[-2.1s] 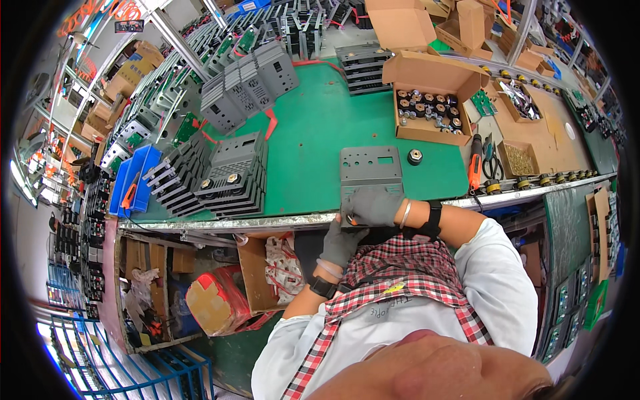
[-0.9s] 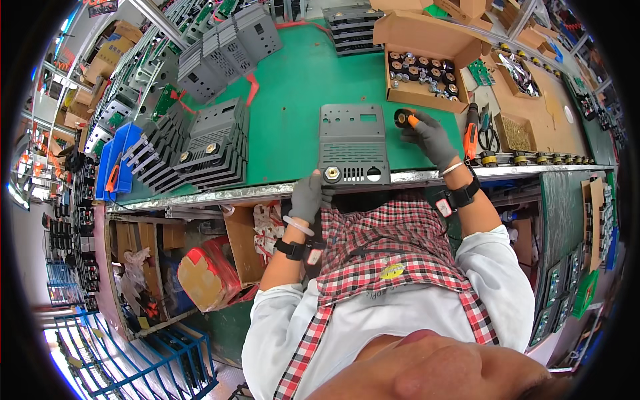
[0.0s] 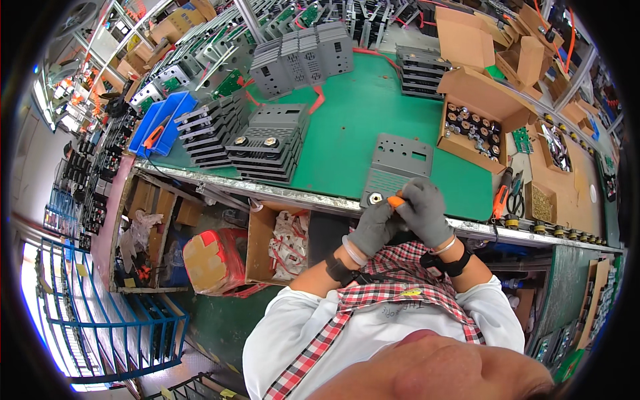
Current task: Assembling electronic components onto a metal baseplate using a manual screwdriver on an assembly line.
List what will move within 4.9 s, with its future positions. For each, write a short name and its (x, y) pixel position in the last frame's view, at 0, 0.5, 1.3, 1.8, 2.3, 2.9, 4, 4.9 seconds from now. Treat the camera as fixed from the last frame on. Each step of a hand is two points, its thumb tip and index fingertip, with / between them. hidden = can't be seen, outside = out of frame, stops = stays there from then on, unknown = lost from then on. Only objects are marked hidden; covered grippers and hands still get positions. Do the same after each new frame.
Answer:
gray metal vented panel: (397, 170) (397, 170) (397, 170) (390, 187) (391, 179) stops
black and brass socket connector: (409, 195) (399, 209) (391, 222) (393, 225) (393, 223) (394, 219) (394, 217) (395, 214)
brass socket connector with silver nut: (375, 198) (375, 198) (375, 198) (358, 203) (361, 197) stops
silver hex nut: hidden hidden (399, 192) (390, 194) hidden hidden (393, 215) hidden
left hand: (391, 205)/(403, 202) (384, 204)/(399, 206) (378, 211)/(395, 218) (385, 223)/(390, 226) (390, 231)/(396, 221) (391, 223)/(398, 218) (397, 234)/(399, 223) (382, 213)/(399, 213)
right hand: (395, 204)/(403, 194) (400, 211)/(403, 198) (402, 203)/(397, 185) (395, 200)/(387, 194) (395, 219)/(388, 207) (401, 224)/(394, 211) (400, 211)/(406, 204) (405, 217)/(401, 205)

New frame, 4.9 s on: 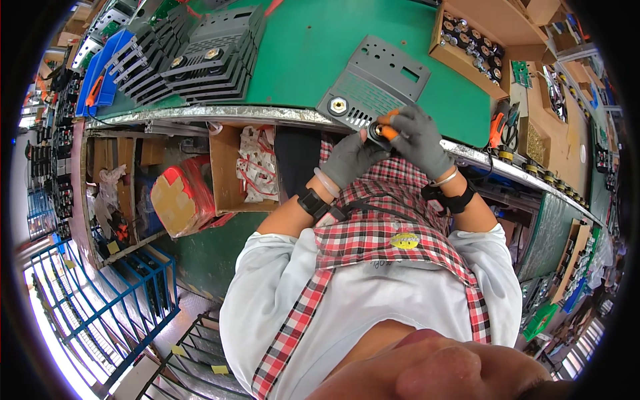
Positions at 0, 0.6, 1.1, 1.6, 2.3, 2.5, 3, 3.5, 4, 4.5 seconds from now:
gray metal vented panel: (373, 89) (359, 90) (361, 88) (364, 91) (362, 84) (361, 82) (353, 115) (373, 168) (309, 275) (326, 207)
black and brass socket connector: (378, 131) (358, 129) (351, 126) (351, 134) (347, 153) (345, 159) (342, 175) (361, 229) (329, 303) (344, 232)
brass socket connector with silver nut: (338, 105) (317, 105) (311, 101) (309, 104) (293, 110) (287, 112) (287, 161) (306, 213) (287, 308) (308, 237)
left hand: (361, 128)/(382, 128) (346, 131)/(353, 123) (350, 129)/(356, 132) (339, 126)/(356, 134) unknown
right hand: (391, 135)/(385, 120) (431, 123)/(431, 117) (508, 137)/(509, 128) (512, 154)/(512, 149) (469, 158)/(471, 148) (474, 169)/(472, 154) (479, 177)/(475, 159) (479, 176)/(482, 161) (409, 225)/(401, 218) (413, 167)/(413, 161)

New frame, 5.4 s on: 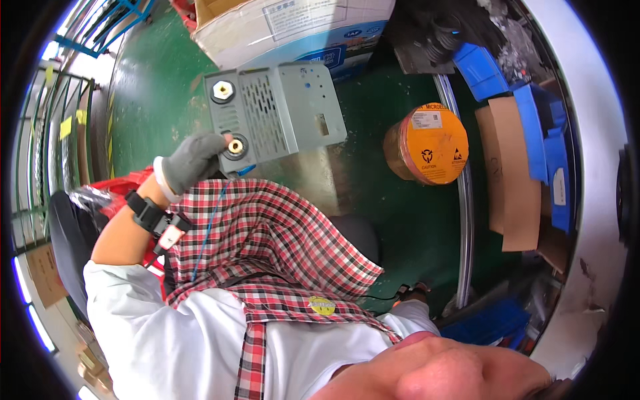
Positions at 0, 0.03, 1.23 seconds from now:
right hand: (424, 280)/(428, 279) (428, 281)/(431, 280) (419, 229)/(420, 225)

